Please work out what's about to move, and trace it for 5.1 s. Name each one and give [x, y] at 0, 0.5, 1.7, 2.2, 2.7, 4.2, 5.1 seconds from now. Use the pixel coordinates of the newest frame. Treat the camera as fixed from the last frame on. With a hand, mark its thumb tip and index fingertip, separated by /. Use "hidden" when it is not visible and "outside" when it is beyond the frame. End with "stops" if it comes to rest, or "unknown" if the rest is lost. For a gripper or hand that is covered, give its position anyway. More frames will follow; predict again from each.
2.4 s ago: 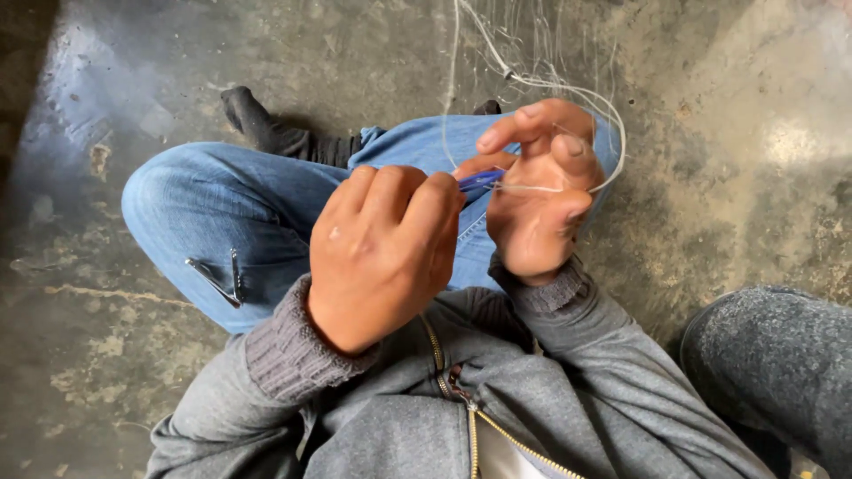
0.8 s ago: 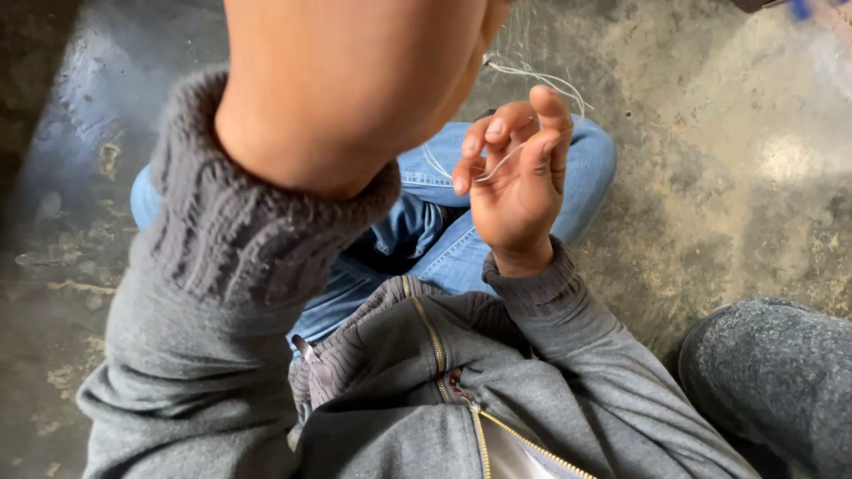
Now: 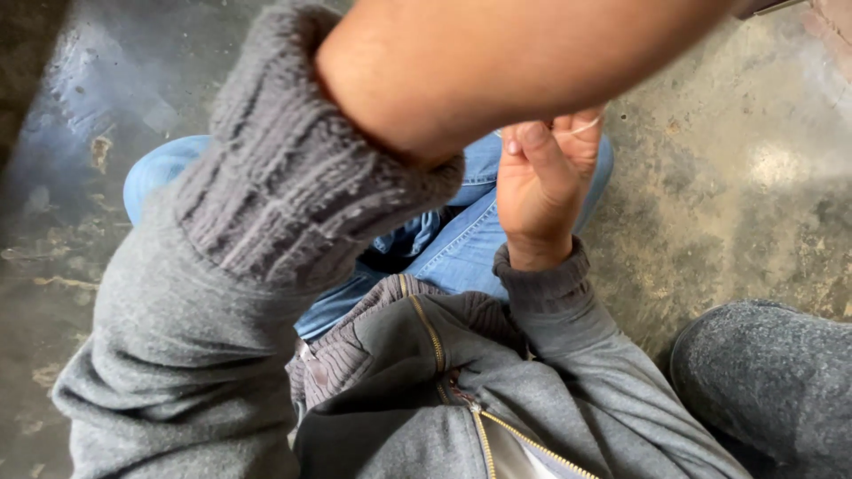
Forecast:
blue netting needle: hidden hidden [503, 211] [362, 128] [541, 108] [567, 270] [487, 183]
fishing net with white cord: [586, 125] [551, 61] [467, 67] [525, 62] [473, 44] [502, 76] [491, 81]
right hand: [523, 124]/[569, 72] [570, 131]/[577, 99] [520, 139]/[501, 136] [563, 132]/[548, 126] [564, 141]/[535, 136] [558, 227]/[542, 171] [557, 166]/[528, 175]

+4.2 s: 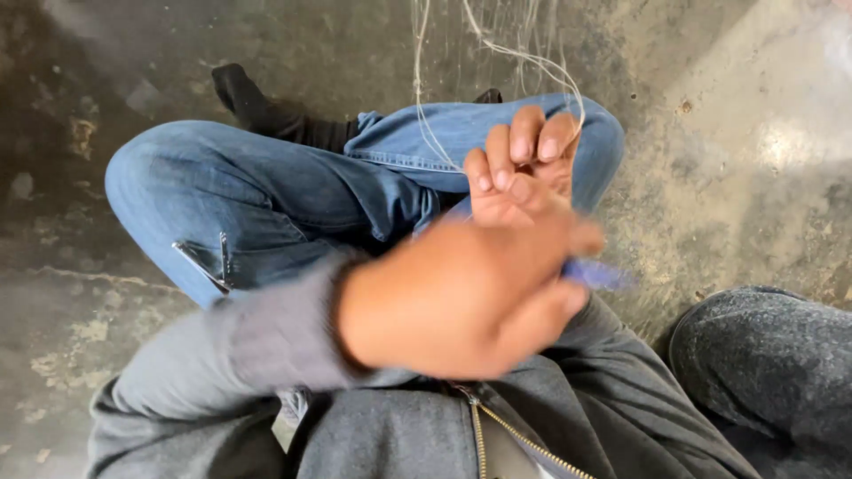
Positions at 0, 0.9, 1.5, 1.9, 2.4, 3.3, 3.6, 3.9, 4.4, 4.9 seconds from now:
blue netting needle: [575, 271] [490, 174] [367, 182] [482, 266] [480, 250] [493, 192] [520, 246] [475, 352] [477, 292] [407, 271]
fishing net with white cord: [509, 53] [496, 59] [486, 39] [487, 54] [509, 57] [492, 60] [469, 66] [485, 50] [489, 61] [511, 53]
left hand: [566, 277]/[595, 236] [484, 173]/[487, 165] [375, 209]/[388, 185] [469, 265]/[492, 241] [489, 262]/[514, 219] [480, 201]/[476, 180] [524, 233]/[545, 257] [458, 348]/[496, 321] [475, 293]/[500, 265] [430, 258]/[478, 257]
right hand: [565, 221]/[550, 159] [566, 154]/[534, 164] [516, 151]/[509, 140] [520, 178]/[523, 163] [555, 197]/[543, 167] [534, 182]/[521, 173] [522, 170]/[507, 171] [529, 150]/[506, 152] [514, 185]/[514, 167] [536, 160]/[539, 150]

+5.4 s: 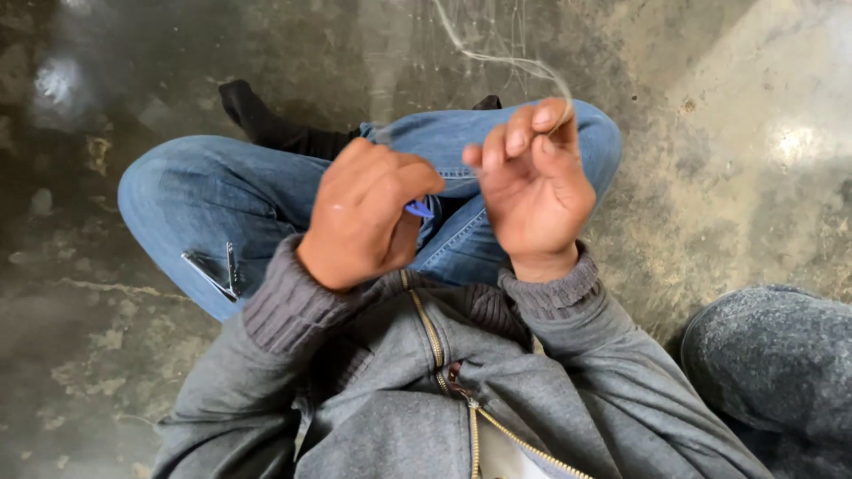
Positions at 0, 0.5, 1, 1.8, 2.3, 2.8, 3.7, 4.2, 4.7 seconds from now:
blue netting needle: [414, 209] [391, 196] [417, 141] [505, 181] [483, 179] [472, 169] [534, 310] [551, 383] [430, 149]
fishing net with white cord: [493, 60] [503, 40] [515, 63] [505, 64] [508, 65] [503, 70] [507, 62] stops
left hand: [400, 189]/[438, 185] [372, 181]/[409, 174] [388, 136]/[404, 114] [509, 171]/[494, 139] [480, 150]/[482, 134] [492, 177]/[463, 136] [546, 361]/[569, 345] [542, 372]/[548, 361] [429, 152]/[417, 142]
right hand: [535, 145]/[539, 126] [542, 145]/[550, 136] [552, 180]/[560, 175] [571, 202]/[560, 189] [552, 203]/[553, 198] [545, 199]/[550, 200] [507, 205]/[547, 193] [577, 195]/[552, 184] [629, 209]/[557, 194]

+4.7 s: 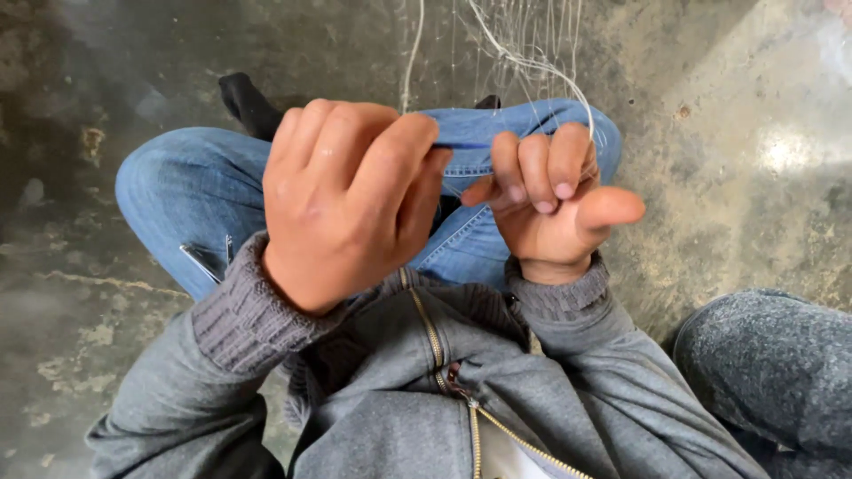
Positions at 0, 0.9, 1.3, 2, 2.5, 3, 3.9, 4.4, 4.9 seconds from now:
blue netting needle: [439, 144] [542, 356] [547, 376] [487, 255] [516, 275] [507, 269] [494, 264] [576, 279] [522, 159]
fishing net with white cord: [516, 60] [522, 53] [521, 49] [520, 53] [531, 50] [526, 59] [529, 60] [537, 57] [539, 42]
left hand: [438, 146]/[426, 137] [557, 394]/[574, 379] [543, 385]/[568, 384] [498, 253]/[530, 238] [508, 272]/[538, 249] [497, 262]/[520, 242] [486, 264]/[507, 242] [575, 279]/[569, 248] [493, 138]/[501, 136]
right hand: [632, 207]/[561, 192] [548, 181]/[553, 181] [549, 173]/[558, 175] [539, 170]/[559, 173] [555, 170]/[568, 178] [562, 177]/[570, 184] [569, 180]/[571, 185] [530, 175]/[572, 180] [549, 150]/[574, 170]

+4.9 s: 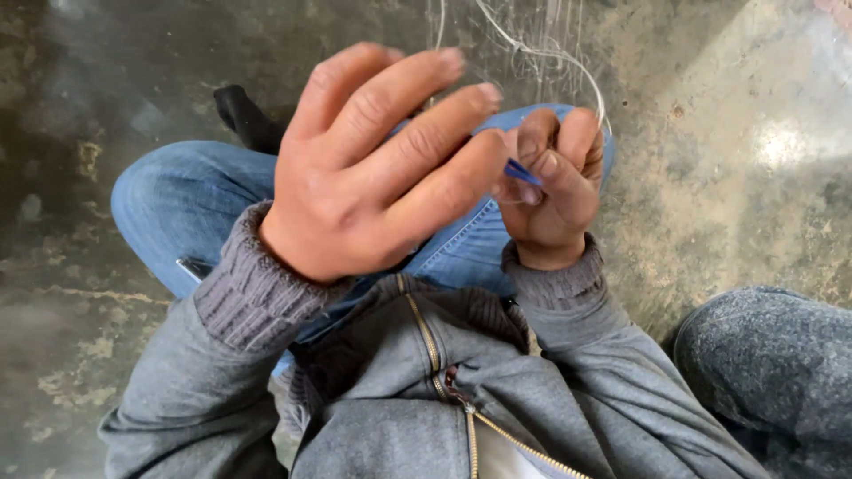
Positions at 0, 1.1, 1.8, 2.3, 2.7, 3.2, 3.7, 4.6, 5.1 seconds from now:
blue netting needle: [509, 168] [222, 383] [449, 285] [470, 169] [528, 186] hidden hidden [513, 134] [526, 152]
fishing net with white cord: [527, 49] [513, 38] [506, 58] [523, 70] [510, 70] [560, 72] [540, 56] [547, 58] [549, 57]
left hand: [479, 148]/[489, 145] [267, 357]/[238, 330] [436, 289]/[447, 281] [459, 181]/[460, 157] [557, 198]/[563, 167] unknown
right hand: [539, 156]/[566, 174] [491, 146]/[545, 161] [562, 143]/[535, 160] [578, 170]/[535, 180] [573, 144]/[542, 155] [511, 137]/[537, 124] [565, 121]/[551, 117] [590, 137]/[575, 138] [585, 135]/[571, 138]

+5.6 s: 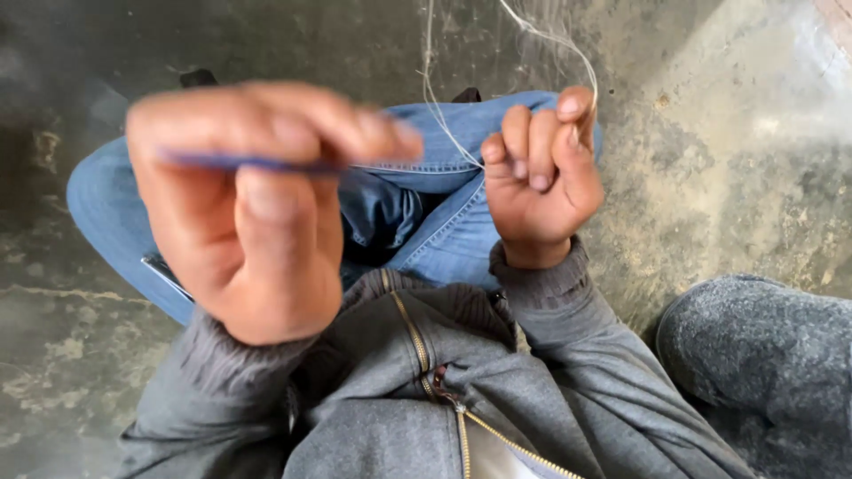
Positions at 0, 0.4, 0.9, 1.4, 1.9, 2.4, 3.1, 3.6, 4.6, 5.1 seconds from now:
blue netting needle: [260, 162] [424, 344] [234, 80] [240, 21] [476, 293] [463, 263] [469, 296] [397, 260] [501, 137] [529, 186]
fishing net with white cord: [530, 32] [528, 38] [533, 39] [528, 35] [534, 39] [550, 42] [548, 48] [530, 52] [522, 43] [483, 55]
left hand: [272, 182]/[290, 143] [415, 339]/[440, 330] [147, 65]/[195, 35] [146, 18]/[219, 20] [463, 299]/[480, 300] [465, 270]/[483, 229] [464, 285]/[495, 274] [409, 263]/[453, 250] [474, 137]/[479, 138] [534, 212]/[531, 156]
right hand: [571, 131]/[568, 116] [558, 146]/[568, 124] [560, 143]/[576, 131] [553, 139]/[570, 132] [548, 183]/[549, 160] [535, 171]/[571, 157] [533, 165]/[572, 166] [539, 188]/[570, 170] [569, 135]/[545, 168] [535, 143]/[528, 174]

